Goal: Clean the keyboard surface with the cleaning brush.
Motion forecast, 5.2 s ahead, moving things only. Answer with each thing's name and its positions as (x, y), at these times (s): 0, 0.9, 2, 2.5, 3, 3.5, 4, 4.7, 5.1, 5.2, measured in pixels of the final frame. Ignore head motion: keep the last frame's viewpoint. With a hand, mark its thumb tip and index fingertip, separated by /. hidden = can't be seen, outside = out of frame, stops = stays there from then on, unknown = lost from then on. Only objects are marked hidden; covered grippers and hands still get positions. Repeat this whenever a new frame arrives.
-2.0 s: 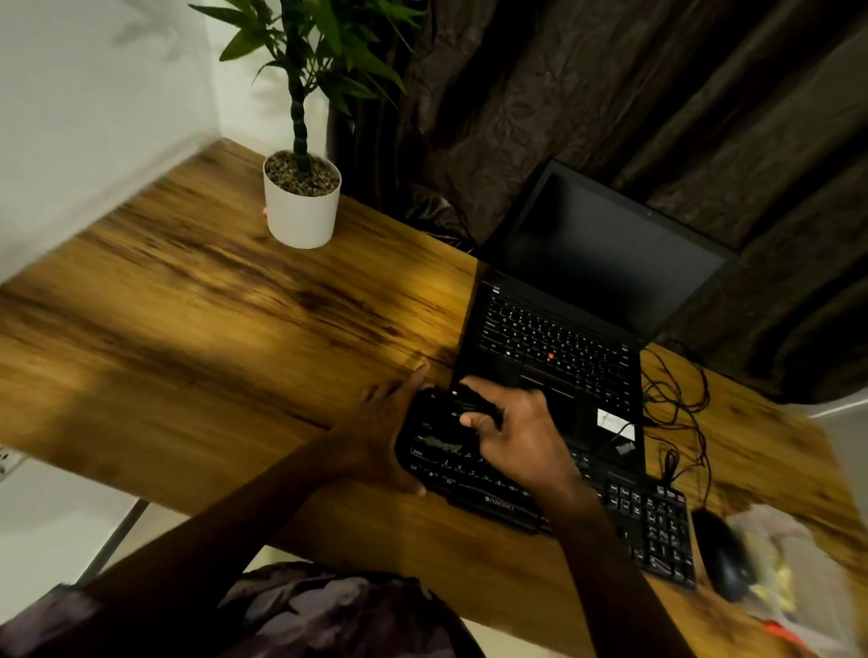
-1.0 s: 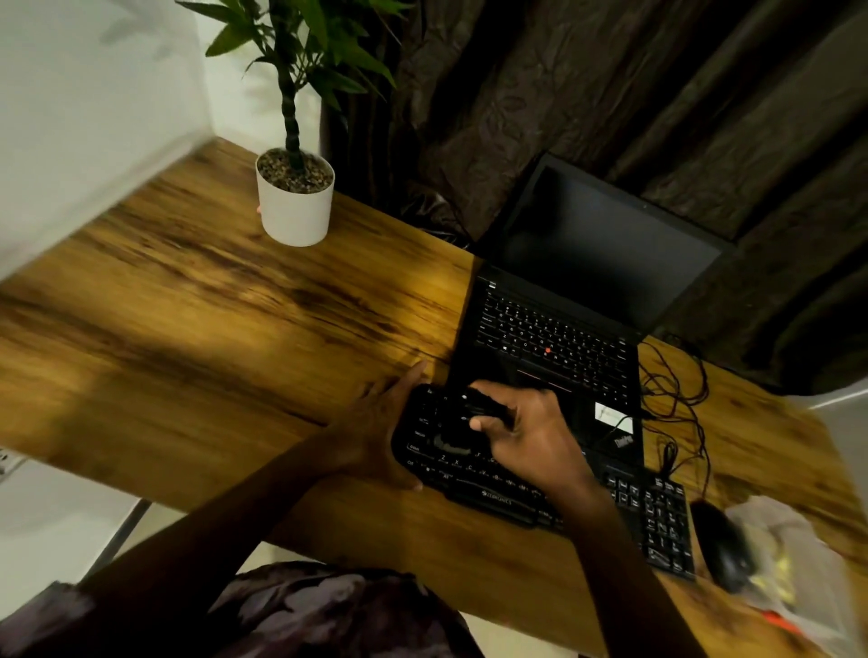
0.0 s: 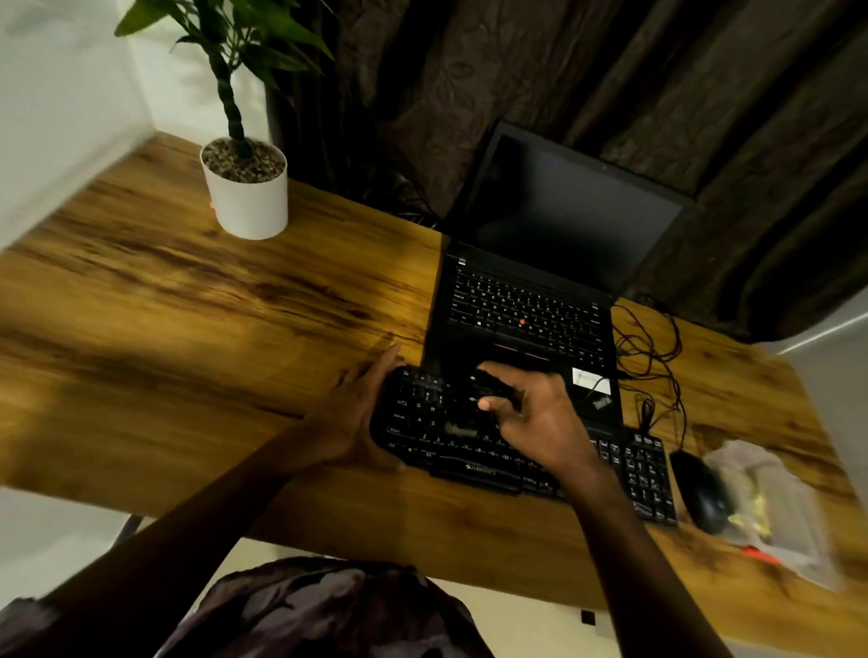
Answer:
small black cleaning brush: (472, 397) (514, 412) (537, 421) (557, 430) (571, 433) (579, 441) (569, 440) (572, 432) (552, 428) (573, 428)
left hand: (409, 471)/(396, 340) (411, 473)/(397, 340) (407, 473)/(388, 351) (416, 477)/(408, 360) (416, 477)/(413, 358) (413, 479)/(412, 361) (410, 480)/(400, 360) stops
right hand: (485, 399)/(480, 364) (532, 418)/(525, 380) (553, 427)/(546, 388) (576, 438)/(568, 399) (592, 441)/(587, 403) (601, 452)/(592, 411) (586, 445)/(582, 407) (587, 435)/(583, 398) (570, 435)/(564, 396) (589, 432)/(582, 396)

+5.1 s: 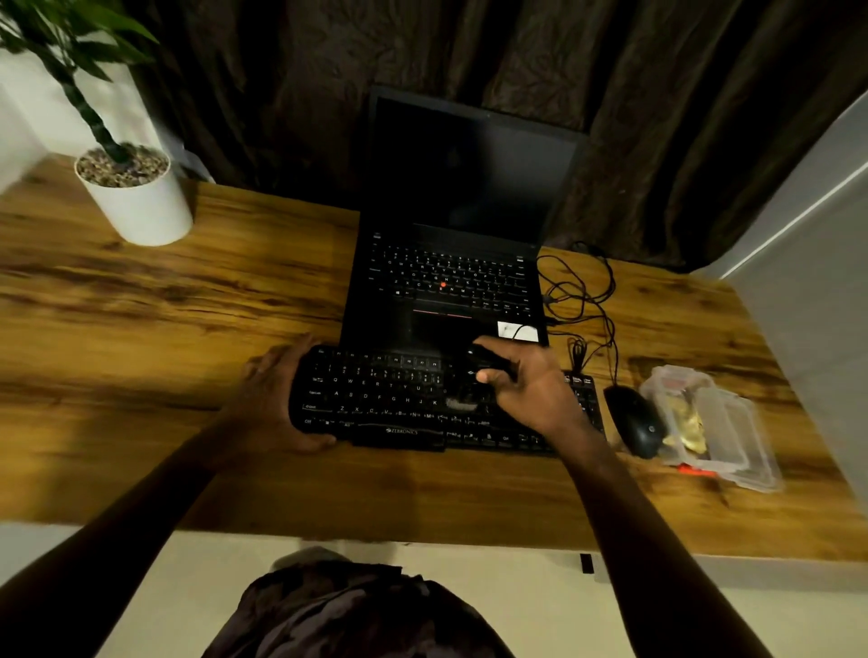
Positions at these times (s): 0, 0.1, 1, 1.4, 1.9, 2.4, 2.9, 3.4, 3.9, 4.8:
small black cleaning brush: (468, 372) (489, 368) (446, 369) (421, 365) (395, 364) (364, 368) (332, 361) (308, 361) (304, 369) (338, 372)
right hand: (485, 375)/(476, 339) (504, 370)/(495, 336) (457, 370)/(450, 331) (435, 366)/(429, 330) (406, 364)/(393, 329) (374, 368)/(361, 331) (346, 362)/(324, 334) (325, 360)/(297, 347) (323, 367)/(297, 352) (353, 371)/(331, 343)

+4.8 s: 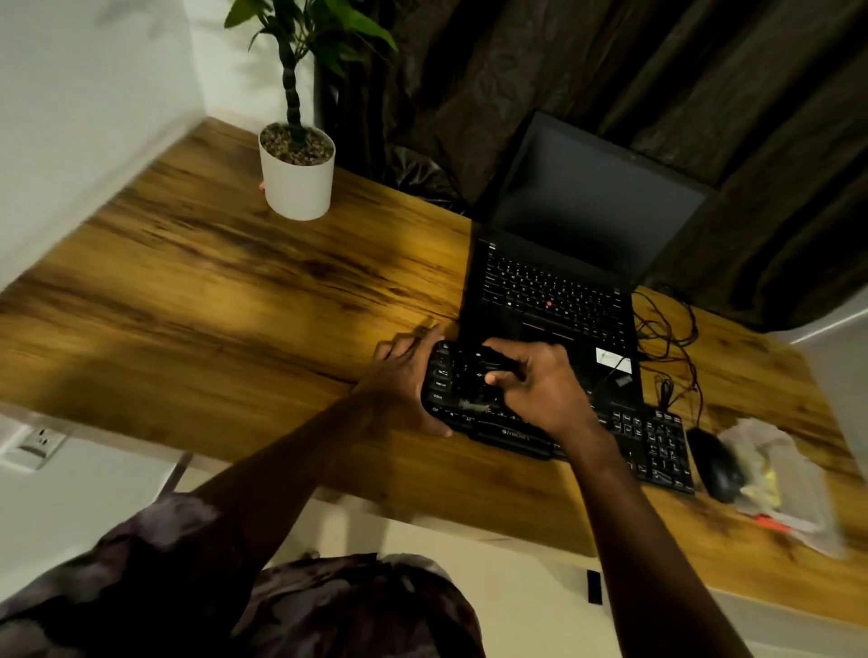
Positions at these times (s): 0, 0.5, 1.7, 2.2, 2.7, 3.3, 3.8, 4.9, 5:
small black cleaning brush: (481, 374) (496, 381) (506, 385) (504, 383) (512, 385) (548, 397) (571, 402) (624, 419) (618, 418)
right hand: (495, 376)/(480, 347) (510, 382)/(503, 347) (526, 391)/(524, 356) (520, 390)/(516, 354) (529, 392)/(523, 355) (570, 407)/(566, 372) (592, 414)/(587, 376) (648, 435)/(641, 393) (640, 434)/(633, 394)

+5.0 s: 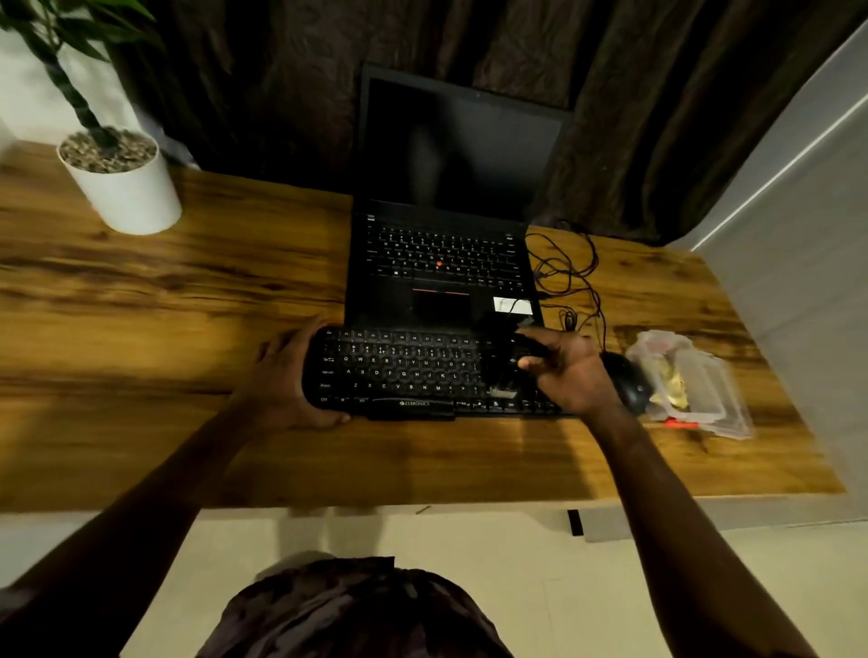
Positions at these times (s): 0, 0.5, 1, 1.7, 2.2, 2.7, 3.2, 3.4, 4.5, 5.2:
small black cleaning brush: (506, 360) (515, 362) (509, 367) (512, 362) (502, 363) (498, 369) (487, 374) (464, 375) (500, 375) (477, 376)
right hand: (528, 370)/(515, 333) (530, 370)/(522, 334) (529, 377)/(519, 339) (528, 365)/(528, 333) (519, 371)/(513, 334) (517, 377)/(510, 337) (504, 376)/(492, 337) (474, 377)/(462, 338) (521, 384)/(511, 342) (490, 382)/(482, 340)

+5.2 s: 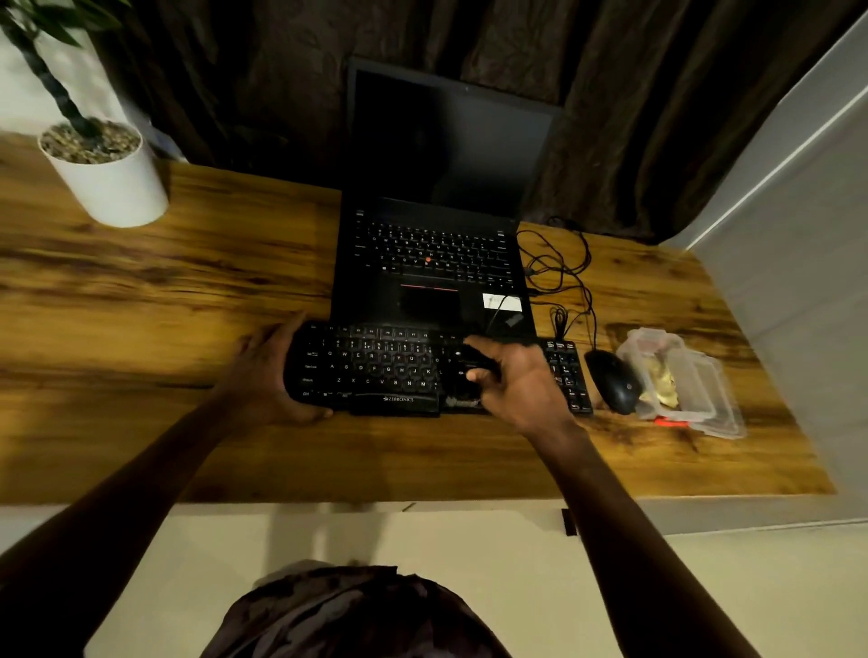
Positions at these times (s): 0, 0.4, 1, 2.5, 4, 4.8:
small black cleaning brush: (462, 370) (441, 369) (424, 366) (363, 362) (311, 344) (352, 359)
left hand: (327, 415)/(302, 312) (325, 415)/(296, 308) (327, 416)/(297, 308) (323, 411)/(289, 302) (314, 406)/(285, 300) (318, 409)/(298, 306)
right hand: (475, 376)/(468, 334) (453, 374)/(445, 332) (436, 368)/(431, 329) (381, 364)/(370, 327) (332, 344)/(312, 310) (374, 365)/(363, 327)

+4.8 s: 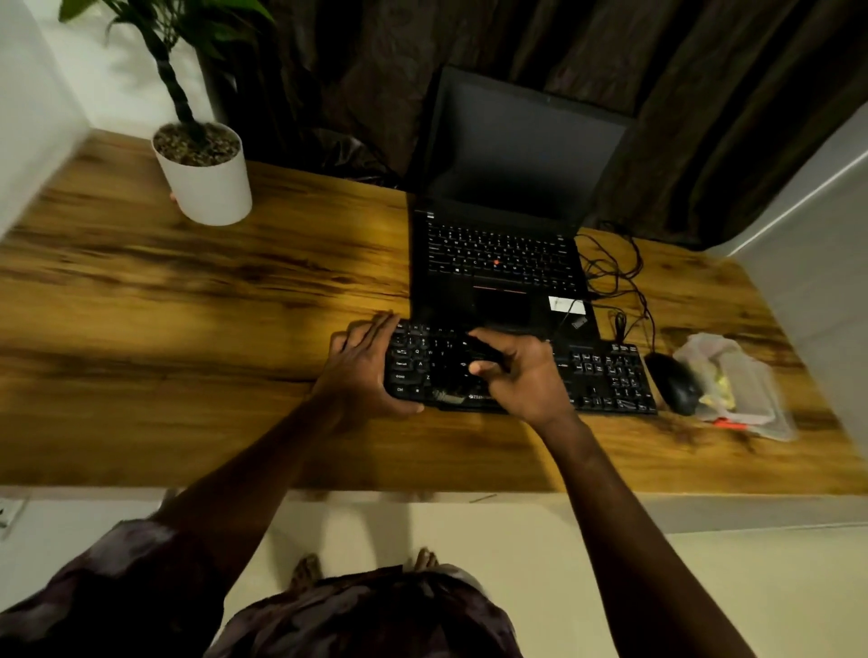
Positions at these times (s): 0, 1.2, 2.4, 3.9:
small black cleaning brush: (458, 364) (597, 380) (627, 380) (608, 369)
left hand: (423, 409)/(395, 311) (521, 421)/(498, 394) (513, 412)/(501, 389) (510, 413)/(497, 389)
right hand: (479, 370)/(469, 334) (613, 386)/(609, 348) (644, 389)/(638, 351) (620, 375)/(612, 340)

